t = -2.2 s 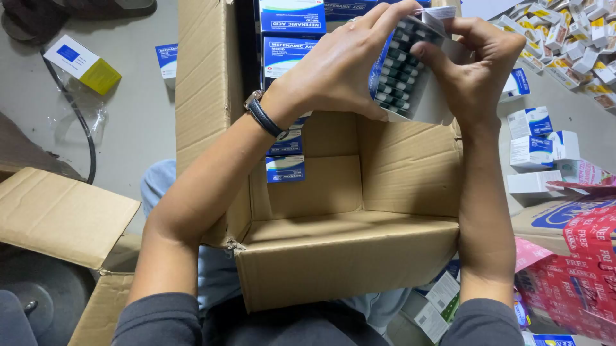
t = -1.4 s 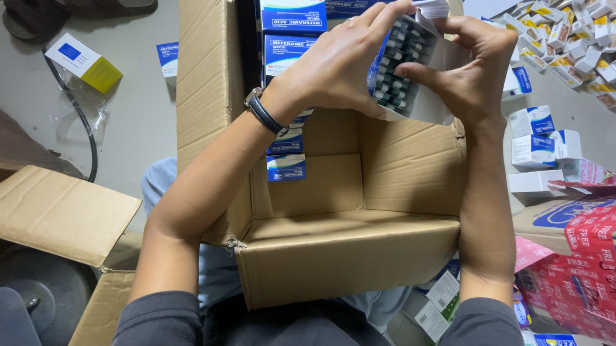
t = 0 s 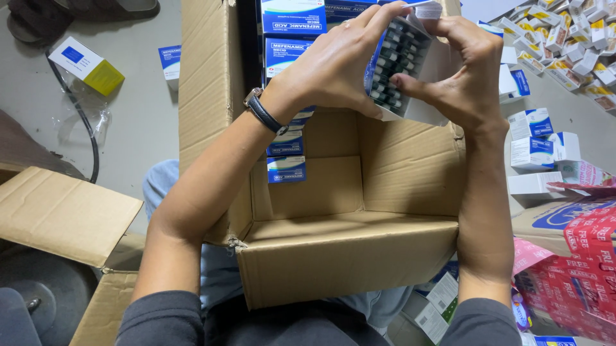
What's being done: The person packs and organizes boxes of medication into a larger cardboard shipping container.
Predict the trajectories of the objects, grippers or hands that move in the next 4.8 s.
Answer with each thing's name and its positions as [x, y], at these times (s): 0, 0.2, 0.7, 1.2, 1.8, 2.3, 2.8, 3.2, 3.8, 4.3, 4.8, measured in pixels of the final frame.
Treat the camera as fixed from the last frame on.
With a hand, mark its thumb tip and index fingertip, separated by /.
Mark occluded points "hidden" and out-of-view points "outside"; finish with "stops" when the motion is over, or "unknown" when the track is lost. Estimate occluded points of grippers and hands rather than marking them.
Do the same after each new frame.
blue and white mefenamic acid box: [399, 65] [398, 65] [397, 67] [394, 65] [387, 66] [387, 64] [391, 56] [393, 34] [403, 34] [407, 30] [418, 30]
folded paper leaflet: [426, 12] [423, 11] [463, 14] [455, 48] [410, 49] [399, 50] [397, 71] [410, 35] [420, 46] [423, 53] [433, 62]
left hand: [380, 113]/[402, 1] [378, 112]/[403, 2] [381, 115]/[400, 1] [379, 115]/outside [379, 109]/[391, 0] [377, 105]/outside [380, 103]/outside [387, 84]/outside [391, 87]/outside [389, 80]/outside [399, 82]/outside
right hand: [397, 79]/[422, 30] [390, 90]/[420, 31] [423, 42]/[457, 11] [477, 45]/[473, 9] [411, 58]/[408, 31] [390, 64]/[416, 37] [366, 81]/[379, 36] [425, 59]/[453, 2] [435, 47]/[452, 13] [438, 34]/[449, 16] [461, 24]/[470, 17]

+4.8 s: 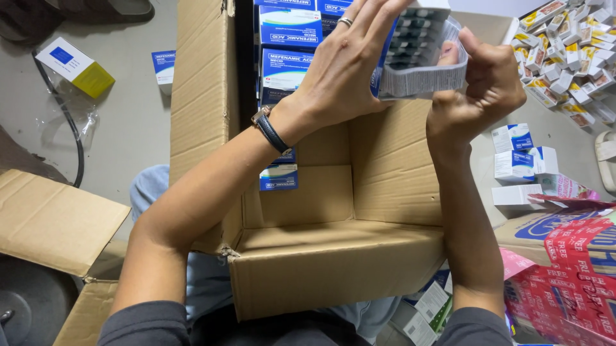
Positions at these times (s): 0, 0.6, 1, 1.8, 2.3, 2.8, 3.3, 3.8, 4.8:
folded paper leaflet: [425, 79] [430, 86] [433, 89] [432, 90] [427, 65] [434, 67] [431, 61] [437, 68] [426, 81]
left hand: [392, 96]/outside [393, 90]/outside [394, 90]/[428, 1] [400, 84]/[419, 1] [394, 92]/outside [401, 87]/outside [396, 89]/outside [401, 89]/[422, 3] [399, 88]/outside
right hand: [452, 45]/[462, 39] [459, 43]/[467, 38] [461, 47]/[470, 41] [456, 37]/[465, 35] [442, 36]/[471, 24] [452, 37]/[466, 34] [453, 32]/[463, 46] [453, 37]/[475, 36] [439, 37]/[462, 34]

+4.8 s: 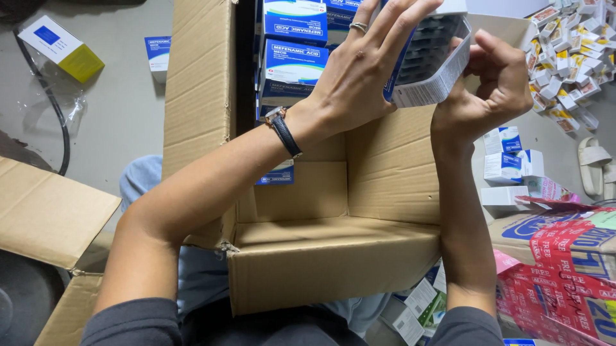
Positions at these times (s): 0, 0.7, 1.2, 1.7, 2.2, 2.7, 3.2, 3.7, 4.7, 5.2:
blue and white mefenamic acid box: [424, 54] [412, 35] [415, 36] [409, 35] [406, 35] [399, 38] [403, 35] [400, 35] [399, 43] [403, 36]
folded paper leaflet: [438, 83] [426, 47] [429, 34] [419, 23] [413, 16] [409, 9] [413, 13] [406, 11] [401, 9] hidden
left hand: [408, 88]/outside [398, 75]/outside [392, 65]/outside [407, 66]/outside [384, 61]/outside [382, 68]/outside [385, 68]/outside [379, 73]/outside [388, 86]/outside [387, 69]/outside
right hand: [454, 39]/[478, 37] [450, 64]/[486, 53] [408, 60]/[438, 40] [413, 55]/[450, 5] [394, 58]/[437, 4] [378, 74]/[385, 20] [384, 90]/[434, 21] [359, 102]/[398, 21] [451, 45]/[473, 15] [427, 60]/[474, 18]

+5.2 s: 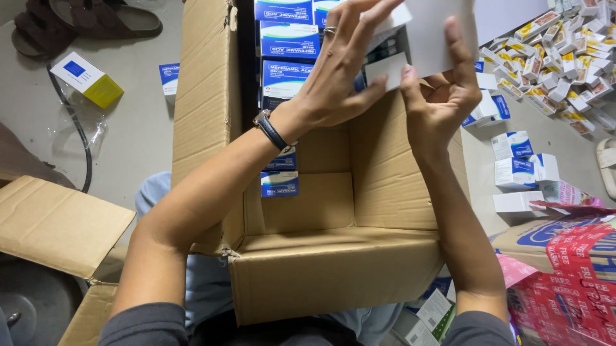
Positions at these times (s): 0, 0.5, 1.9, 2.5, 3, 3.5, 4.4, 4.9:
blue and white mefenamic acid box: [387, 50] [385, 54] [381, 49] [383, 66] [387, 70] [385, 67] [403, 89] [332, 158]
left hand: [376, 81]/[386, 7] [393, 87]/[386, 17] [390, 75]/[387, 29] [406, 110]/[408, 63] [403, 107]/[405, 56] [401, 87]/[384, 15] [414, 109]/[403, 15] [330, 169]/[303, 121]
right hand: [412, 70]/[451, 29] [413, 100]/[510, 47] [386, 76]/[387, 59] [402, 74]/[397, 66] [406, 72]/[402, 49] [392, 85]/[391, 45] [444, 69]/[441, 48] [350, 156]/[340, 138]

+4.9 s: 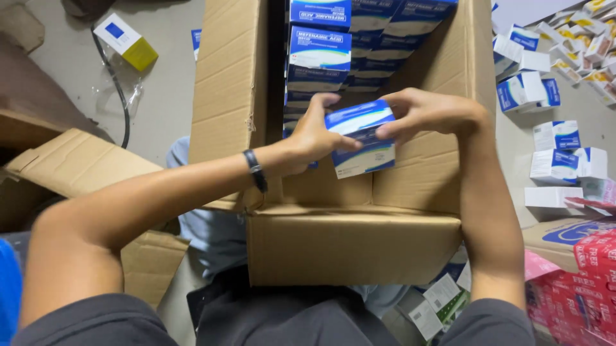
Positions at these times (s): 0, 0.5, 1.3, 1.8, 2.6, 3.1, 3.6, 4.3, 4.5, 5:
blue and white mefenamic acid box: [361, 137] [315, 116] [300, 125] [298, 152] stops
blue and white mefenamic acid box: hidden hidden hidden hidden hidden hidden [417, 156] [539, 203] [599, 149] [408, 43]
left hand: [357, 149]/[333, 97] [310, 139]/[288, 122] [308, 132]/[263, 131] [319, 80]/[260, 87] [303, 46]/[301, 73] [302, 97]/[295, 67] unknown
right hand: [380, 137]/[370, 118] [324, 141]/[317, 119] [303, 138]/[299, 134] [359, 62]/[355, 73] [336, 60]/[332, 71] outside/[611, 202] [412, 187]/[430, 177] [517, 198]/[561, 205] [561, 157]/outside [392, 71]/[448, 49]

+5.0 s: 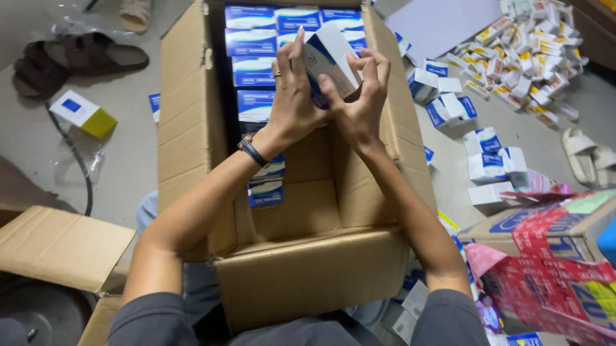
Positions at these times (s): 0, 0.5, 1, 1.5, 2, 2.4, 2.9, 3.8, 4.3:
blue and white mefenamic acid box: [330, 63] [340, 67] [344, 78] [333, 73] [346, 77] [348, 82] [362, 81] [358, 87] [349, 96]
left hand: [341, 106]/[298, 31] [347, 118]/[303, 28] [338, 110]/[345, 48] [324, 90]/[352, 54] [326, 101]/[335, 43] [340, 94]/[331, 46] [338, 122]/[341, 55] [334, 126]/[353, 75] [334, 144]/[337, 48]
right hand: [323, 81]/[353, 62] [373, 71]/[345, 64] [368, 79]/[356, 58] [347, 96]/[372, 48] [396, 93]/[403, 70] [402, 96]/[409, 71] [414, 94]/[424, 65] [408, 96]/[414, 67] [403, 96]/[407, 74]

